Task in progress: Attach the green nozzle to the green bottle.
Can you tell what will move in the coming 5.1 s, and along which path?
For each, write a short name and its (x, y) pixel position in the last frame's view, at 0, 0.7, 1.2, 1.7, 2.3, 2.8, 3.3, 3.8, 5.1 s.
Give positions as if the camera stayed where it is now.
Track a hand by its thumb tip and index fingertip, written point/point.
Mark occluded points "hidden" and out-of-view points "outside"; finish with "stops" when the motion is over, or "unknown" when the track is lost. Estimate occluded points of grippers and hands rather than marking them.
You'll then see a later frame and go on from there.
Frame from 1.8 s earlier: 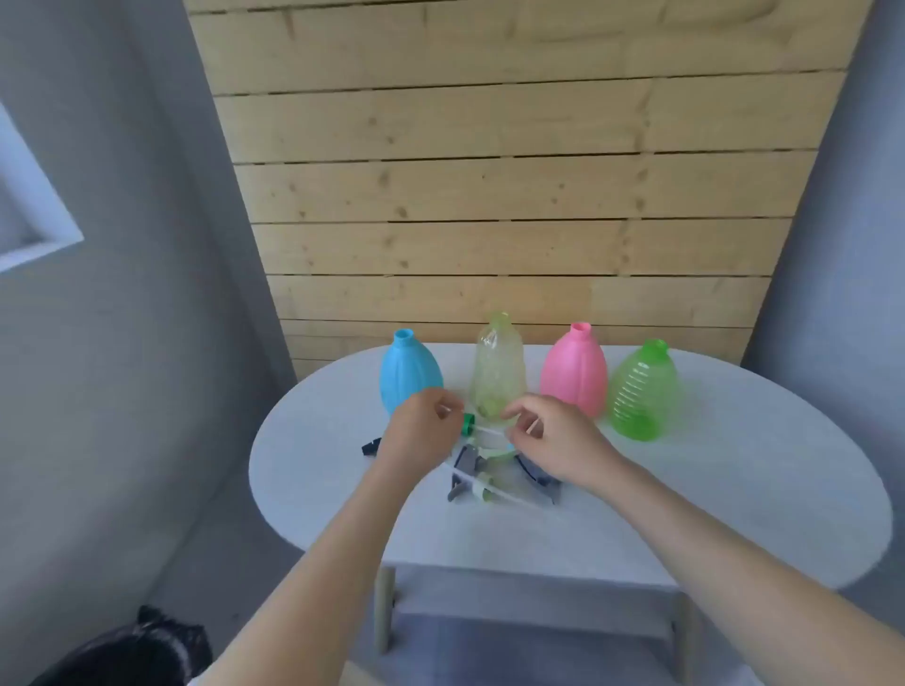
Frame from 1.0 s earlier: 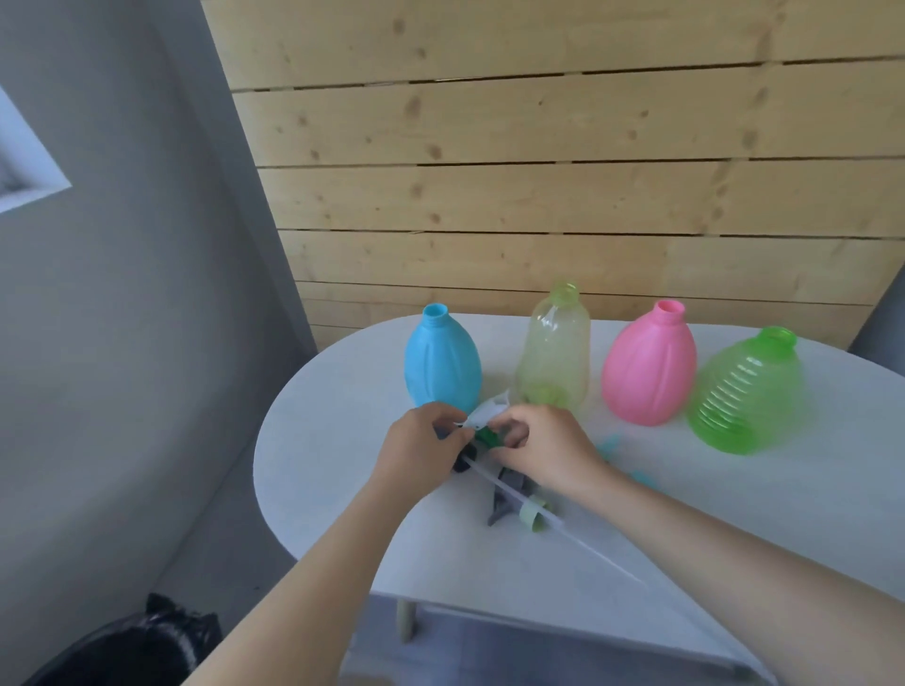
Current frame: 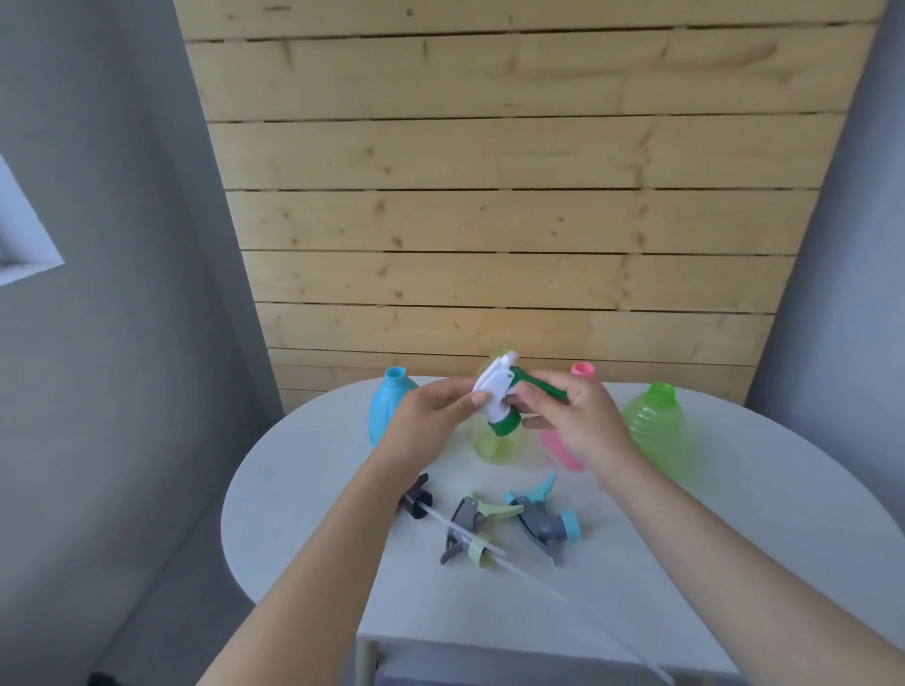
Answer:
white and green spray nozzle: (499, 386) (557, 363) (573, 333) (600, 330) (726, 340) (734, 346) (698, 314) (654, 321) (577, 365)
ribbed green bottle: (656, 427) (656, 427) (656, 427) (656, 427) (656, 427) (666, 436) (546, 445) (459, 463) (522, 461)
left hand: (489, 389)/(499, 385) (516, 355)/(526, 352) (531, 379)/(487, 342) (533, 387)/(474, 336) (661, 400)/(636, 376) (680, 432)/(652, 387) (577, 423)/(558, 368) (501, 462)/(502, 408) (561, 424)/(531, 366)
right hand: (516, 389)/(508, 375) (531, 377)/(539, 365) (552, 337)/(561, 335) (579, 336)/(588, 339) (699, 345)/(710, 344) (711, 352)/(720, 351) (669, 315)/(678, 313) (626, 318)/(628, 319) (539, 382)/(549, 362)

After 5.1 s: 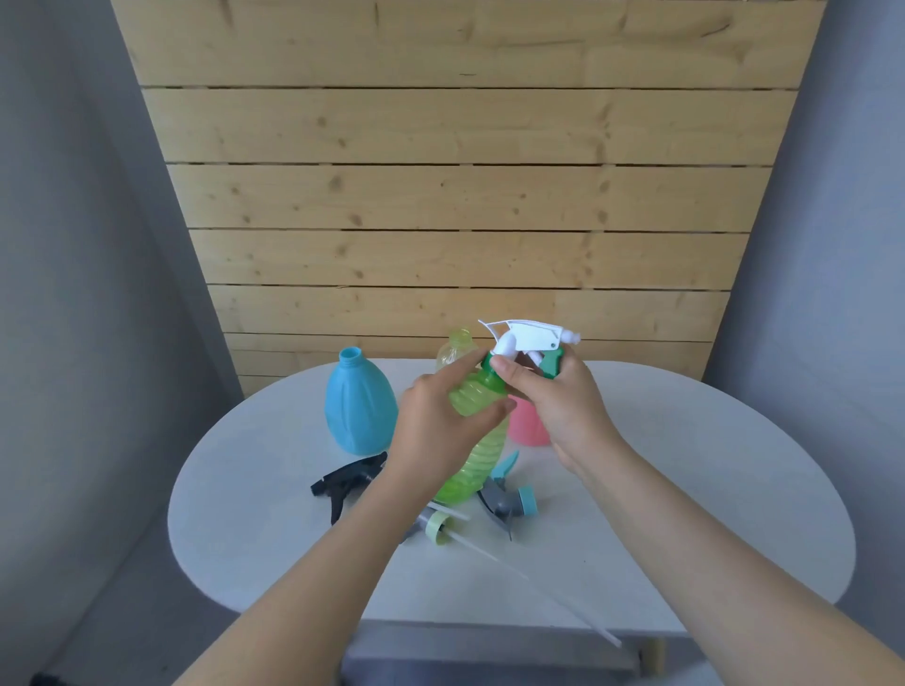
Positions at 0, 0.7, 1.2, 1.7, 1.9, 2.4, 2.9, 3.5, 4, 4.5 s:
white and green spray nozzle: (529, 341) (520, 327) (621, 336) (636, 356) (643, 359) (668, 360) (673, 339) (698, 368) (716, 377) (691, 369)
ribbed green bottle: (472, 438) (483, 435) (629, 458) (649, 453) (651, 456) (668, 453) (682, 439) (708, 461) stops
left hand: (513, 400)/(484, 343) (517, 389)/(494, 342) (644, 419)/(626, 371) (658, 428)/(636, 377) (662, 435)/(633, 393) (686, 434)/(659, 394) (690, 443)/(667, 371) (713, 471)/(688, 401) stops
right hand: (491, 359)/(502, 339) (577, 316)/(532, 302) (606, 330)/(620, 328) (638, 400)/(633, 368) (625, 400)/(657, 400) (656, 406)/(668, 397) (661, 378)/(655, 358) (656, 395)/(685, 388) (665, 402)/(698, 399) (682, 408)/(726, 416)

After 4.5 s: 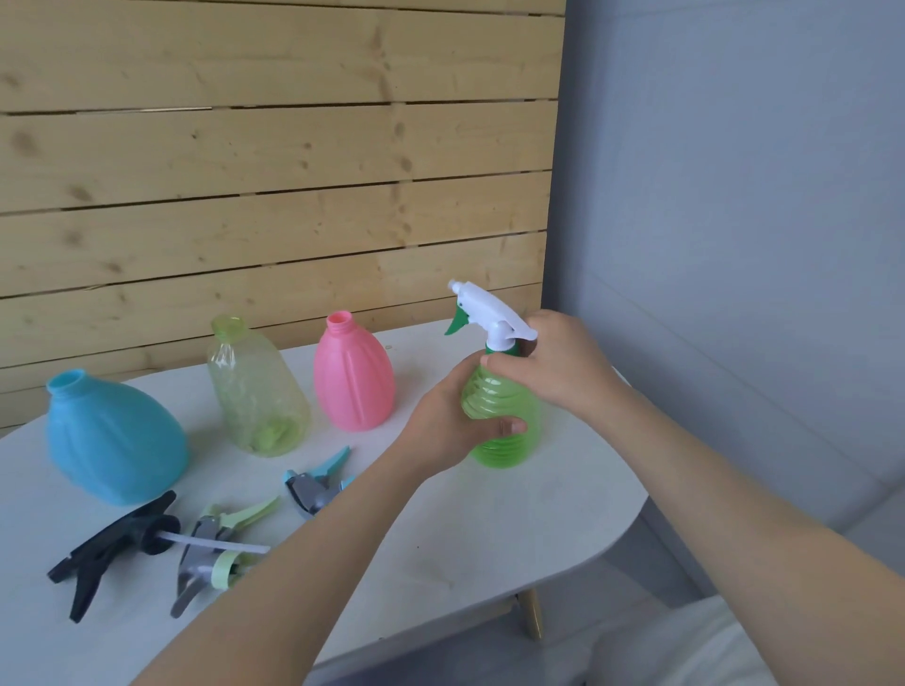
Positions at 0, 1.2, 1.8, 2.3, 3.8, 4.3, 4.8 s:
white and green spray nozzle: (491, 315) (502, 312) (500, 314) (506, 317) (511, 285) (478, 268) (478, 270)
ribbed green bottle: (501, 414) (497, 419) (498, 417) (497, 417) (506, 384) (471, 343) (472, 345)
left hand: (524, 422)/(501, 354) (532, 305)/(498, 334) (507, 308)/(498, 341) (506, 310)/(503, 338) (507, 385)/(488, 322) (489, 356)/(461, 306) (483, 360)/(446, 326)
right hand: (490, 358)/(529, 358) (482, 353)/(495, 343) (473, 355)/(492, 342) (491, 361)/(489, 349) (478, 330)/(490, 318) (473, 315)/(471, 297) (473, 327)/(491, 310)

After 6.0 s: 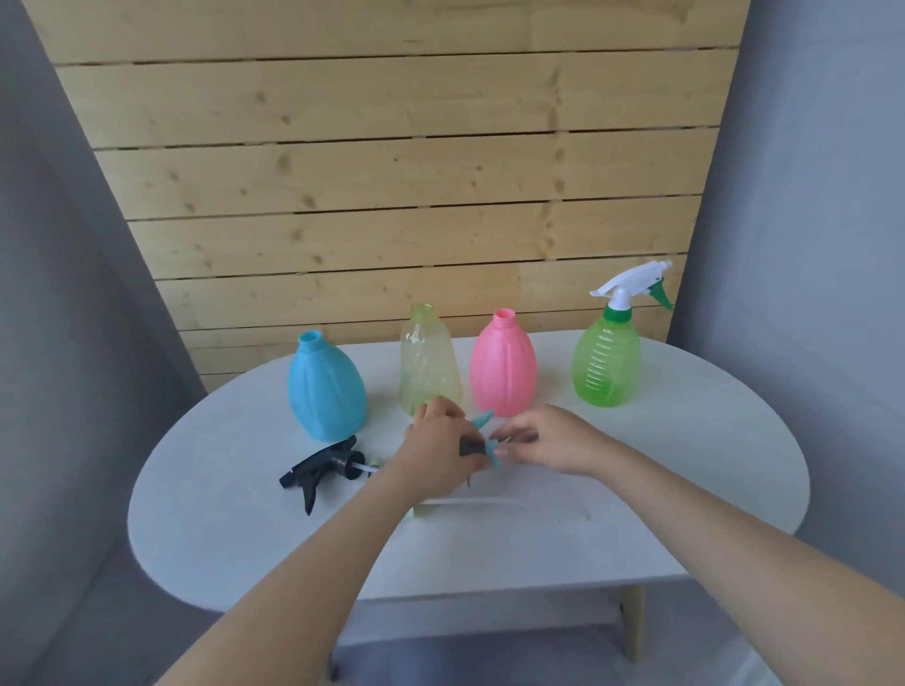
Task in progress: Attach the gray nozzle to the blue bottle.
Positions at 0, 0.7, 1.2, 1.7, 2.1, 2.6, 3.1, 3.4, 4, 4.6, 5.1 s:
gray and blue spray nozzle: (475, 443) (399, 327) (402, 307) (561, 196) (624, 191) (542, 280) (554, 321) (554, 324) (560, 333) (559, 342) (562, 348)
blue bottle: (327, 389) (333, 383) (342, 376) (459, 405) (506, 437) (521, 409) (543, 415) (537, 421) (537, 427) stops
left hand: (492, 455)/(486, 445) (339, 361)/(300, 337) (354, 365)/(305, 333) (486, 402)/(465, 327) (541, 438)/(541, 364) (552, 387)/(523, 345) (573, 400)/(547, 360) (565, 417)/(548, 360) (538, 358)/(541, 363) (561, 378)/(557, 360) (568, 415)/(548, 361)
right hand: (492, 451)/(488, 441) (394, 365)/(387, 366) (389, 349)/(389, 331) (535, 231)/(529, 223) (585, 228)/(581, 207) (518, 324)/(512, 305) (535, 359)/(528, 331) (532, 367)/(527, 338) (557, 369)/(541, 354) (555, 320)/(539, 322) (560, 355)/(522, 329)

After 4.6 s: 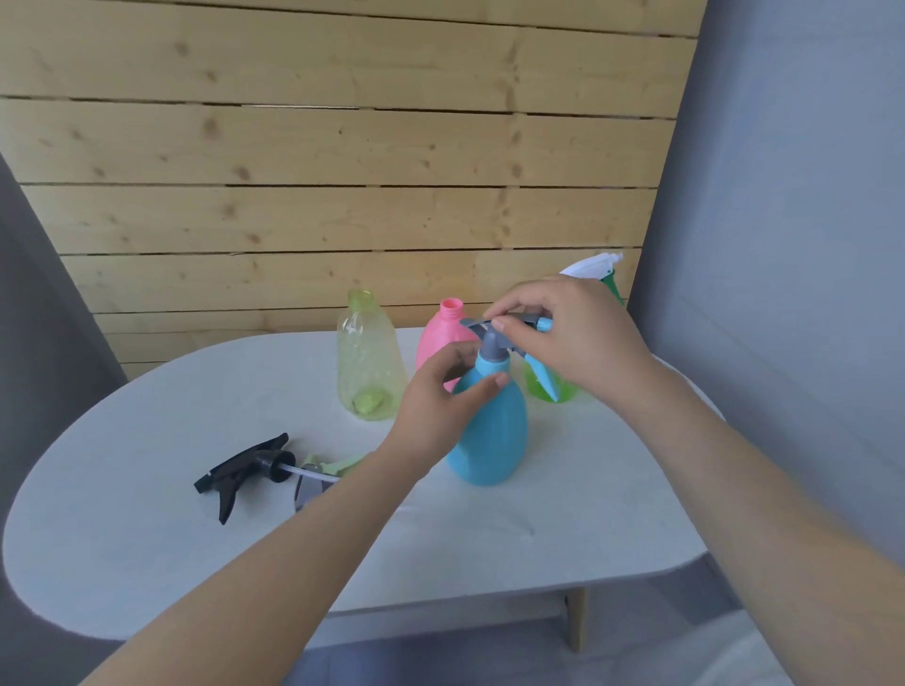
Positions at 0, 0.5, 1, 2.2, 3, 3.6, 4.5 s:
gray and blue spray nozzle: (503, 335) (505, 343) (479, 343) (488, 345) (483, 322) (491, 329) (538, 322)
blue bottle: (488, 426) (489, 423) (489, 425) (491, 427) (492, 425) (492, 424) (532, 417)
left hand: (505, 374)/(501, 355) (512, 413)/(493, 356) (513, 418)/(490, 355) (512, 418)/(496, 366) (514, 417)/(496, 359) (516, 416)/(494, 355) (538, 425)/(516, 353)
right hand: (499, 313)/(481, 313) (501, 350)/(464, 321) (442, 320)/(491, 342) (475, 340)/(460, 331) (477, 364)/(499, 353) (479, 372)/(488, 358) (535, 377)/(529, 354)

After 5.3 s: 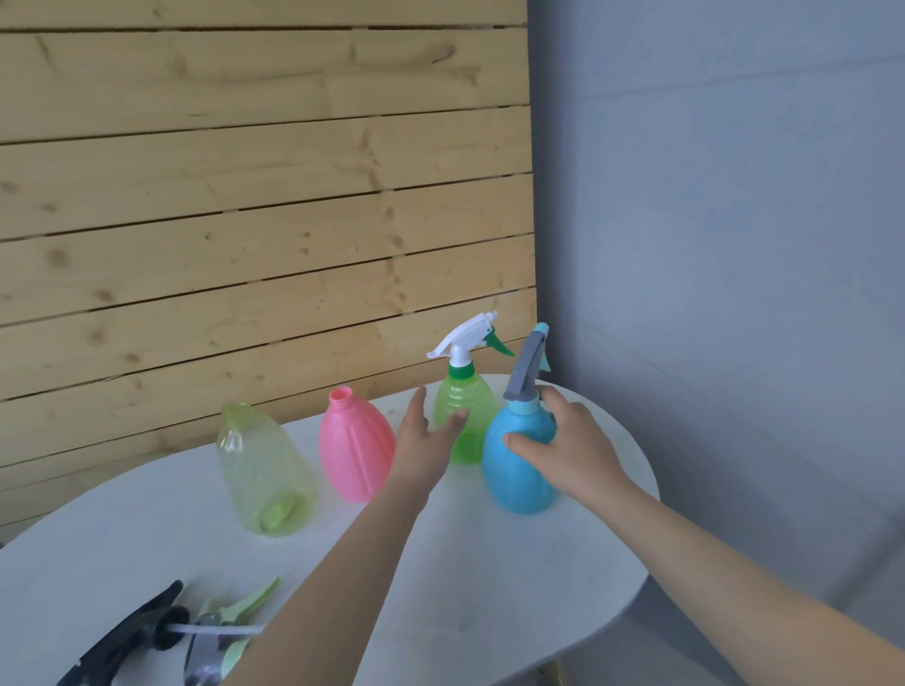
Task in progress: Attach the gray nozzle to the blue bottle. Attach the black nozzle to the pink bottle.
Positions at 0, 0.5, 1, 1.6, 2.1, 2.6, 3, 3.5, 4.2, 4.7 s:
white and green spray nozzle: (468, 337) (457, 330) stops
gray and blue spray nozzle: (527, 365) (546, 314) stops
blue bottle: (520, 455) (535, 393) (535, 393) (542, 388) stops
pink bottle: (356, 446) (356, 446) (356, 446) (356, 446) (364, 432) (357, 503) (334, 538) (322, 541) (392, 509) (344, 523)
black spray nozzle: (127, 636) (127, 636) (127, 636) (127, 636) (127, 636) (127, 636) (149, 620) (175, 600) (150, 543) (209, 528)
left hand: (467, 406)/(424, 382) (476, 404)/(442, 369) (473, 411)/(419, 371) (390, 441)/(374, 420) (391, 431)/(330, 402) (350, 502)/(340, 456) (196, 593)/(216, 566) (172, 616)/(165, 579) (155, 560)/(107, 582) (224, 548)/(196, 499)
right hand: (507, 433)/(518, 394) (509, 370)/(549, 345) (510, 401)/(564, 350) (468, 426)/(468, 403) (405, 450)/(407, 417) (343, 562)/(350, 435) (318, 608)/(301, 468) (316, 611)/(280, 481) (406, 566)/(350, 464) (357, 595)/(322, 480)

